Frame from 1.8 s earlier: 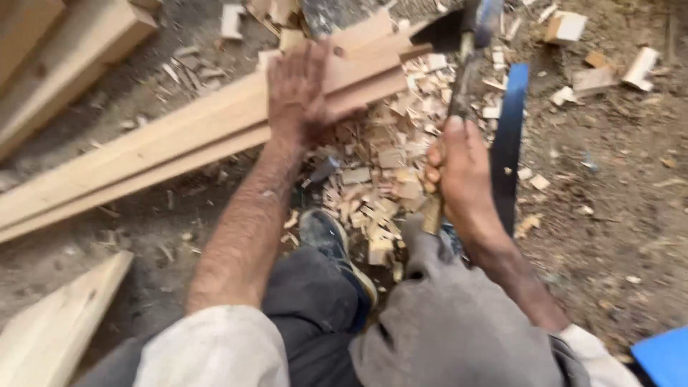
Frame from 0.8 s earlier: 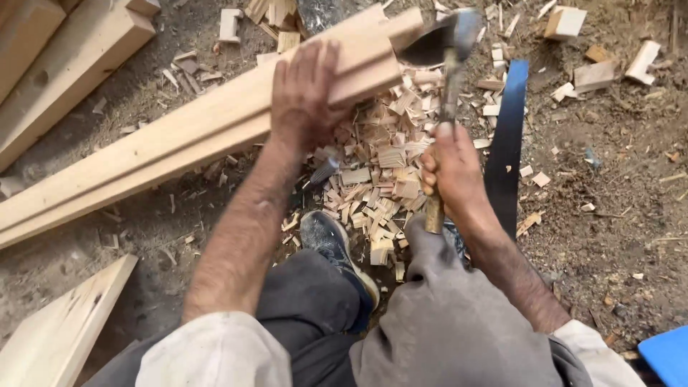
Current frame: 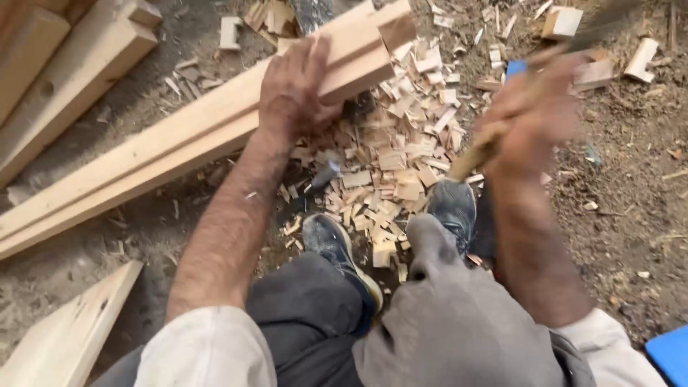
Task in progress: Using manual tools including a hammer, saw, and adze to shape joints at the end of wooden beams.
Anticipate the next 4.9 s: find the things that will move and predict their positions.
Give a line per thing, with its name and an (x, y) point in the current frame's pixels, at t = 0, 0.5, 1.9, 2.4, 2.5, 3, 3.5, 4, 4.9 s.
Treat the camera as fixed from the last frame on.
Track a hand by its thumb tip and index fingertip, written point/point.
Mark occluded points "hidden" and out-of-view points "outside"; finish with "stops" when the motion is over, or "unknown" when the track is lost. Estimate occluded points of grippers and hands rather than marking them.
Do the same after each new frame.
long pale grooved wooden beam: (197, 137) (196, 138) (193, 136) (193, 135) (192, 139) (185, 136) (180, 132) (188, 143) (190, 98)
adze with wooden handle: (570, 48) (488, 104) (426, 87) (432, 90) (476, 83) (520, 75) (533, 65) (508, 129) (614, 106)
left hand: (337, 100)/(323, 34) (337, 102)/(322, 37) (341, 104)/(322, 35) (338, 101)/(319, 35) (335, 98)/(316, 43) (329, 98)/(313, 33) (329, 93)/(311, 24) (350, 102)/(316, 44) (301, 13)/(276, 30)
right hand: (510, 69)/(478, 78) (452, 100)/(433, 105) (401, 121)/(389, 129) (426, 120)/(404, 139) (479, 102)/(448, 115) (452, 107)/(423, 118) (540, 74)/(495, 80) (517, 156)/(484, 172) (511, 256)/(539, 251)

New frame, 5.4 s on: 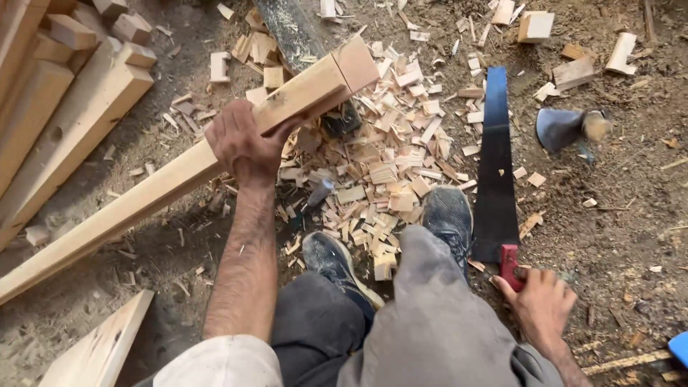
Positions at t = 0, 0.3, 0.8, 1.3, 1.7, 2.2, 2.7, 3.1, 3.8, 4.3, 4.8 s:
long pale grooved wooden beam: (183, 175) (177, 185) (164, 186) (172, 181) (173, 182) (173, 202) (175, 184) (170, 176) (184, 166) (182, 181) (189, 184)
adze with wooden handle: (578, 127) (578, 127) (578, 127) (578, 127) (578, 127) (578, 127) (578, 127) (578, 127) (519, 117) (444, 118) (423, 134)
blue hand saw with red handle: (496, 188) (506, 201) (446, 226) (349, 140) (494, 336) (349, 168) (540, 359) (421, 179) stops
left hand: (297, 121)/(250, 109) (309, 133)/(269, 93) (307, 106)/(269, 83) (313, 107)/(273, 84) (315, 99)/(269, 65) (331, 117)/(288, 112) (312, 97)/(286, 80) (321, 103)/(274, 84) (339, 105)/(299, 82) (325, 131)/(304, 85) (325, 128)/(300, 83)
right hand: (498, 283)/(531, 278) (522, 284)/(543, 278) (480, 267)/(473, 255) (381, 177)/(385, 189) (543, 346)/(538, 328) (408, 201)/(411, 215) (555, 350)/(561, 330) (559, 199)/(540, 192) (491, 168)/(466, 179) (435, 163)/(420, 172) (415, 175)/(403, 189)

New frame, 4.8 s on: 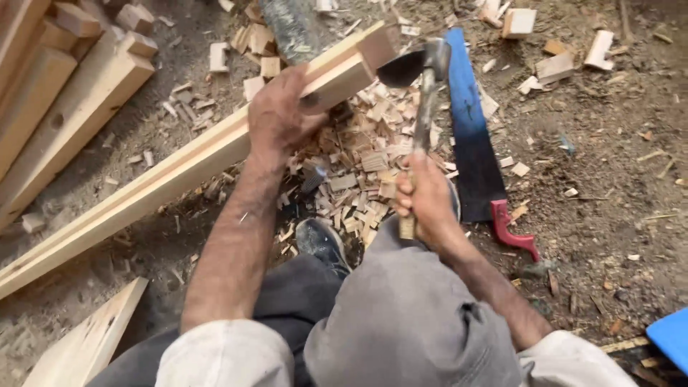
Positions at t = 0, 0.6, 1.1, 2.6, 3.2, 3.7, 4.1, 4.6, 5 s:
adze with wooden handle: (425, 113) (547, 82) (552, 76) (422, 109) (538, 99) (508, 108) (501, 103) (495, 99) (399, 106)
left hand: (327, 109)/(302, 63) (319, 112)/(296, 64) (317, 110)/(298, 63) (334, 136)/(287, 77) (336, 141)/(288, 79) (335, 141)/(287, 81) (333, 140)/(285, 79) (294, 128)/(294, 94) (315, 133)/(288, 78)
right hand: (417, 154)/(405, 168) (514, 114)/(482, 133) (478, 112)/(460, 127) (420, 158)/(411, 166) (443, 145)/(430, 158) (505, 134)/(475, 141) (496, 134)/(469, 140) (477, 153)/(456, 159) (408, 140)/(398, 155)

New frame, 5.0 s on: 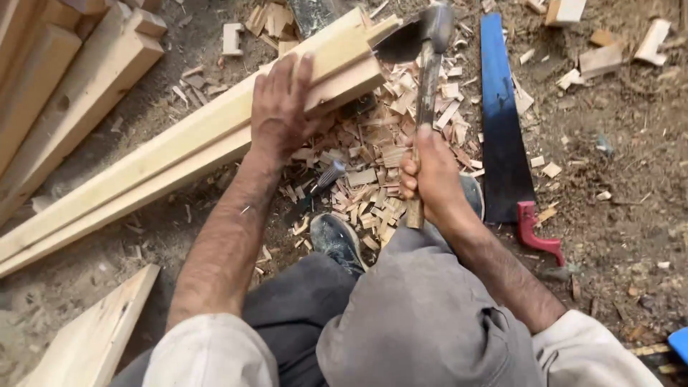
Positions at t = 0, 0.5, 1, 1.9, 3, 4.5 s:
long pale grooved wooden beam: (193, 147) (193, 134) (193, 137) (187, 142) (186, 153) (187, 129)
adze with wooden handle: (427, 91) (453, 83) (496, 72) (533, 63) (450, 84) (626, 112)
left hand: (331, 116)/(306, 55) (319, 107)/(303, 45) (323, 110)/(301, 46) (314, 115)/(297, 45) (304, 114)/(296, 44) (364, 21)/outside
right hand: (432, 129)/(419, 145) (443, 120)/(429, 139) (502, 90)/(467, 110) (518, 84)/(477, 106) (452, 118)/(425, 138) (615, 141)/(588, 152)

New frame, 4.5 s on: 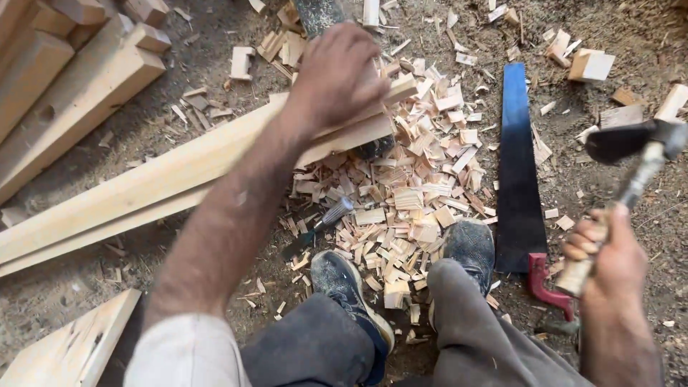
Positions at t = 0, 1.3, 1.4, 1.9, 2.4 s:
long pale grooved wooden beam: (193, 170) (204, 164) (210, 158) (200, 157) (165, 189)
left hand: (386, 74)/(374, 42) (364, 90)/(338, 59) (355, 77)/(327, 73) (348, 91)/(299, 87) (342, 111)/(287, 85)
right hand: (626, 209)/(598, 216) (630, 226)/(591, 240) (592, 233)/(564, 244) (550, 203)/(539, 211) (371, 105)/(394, 103)

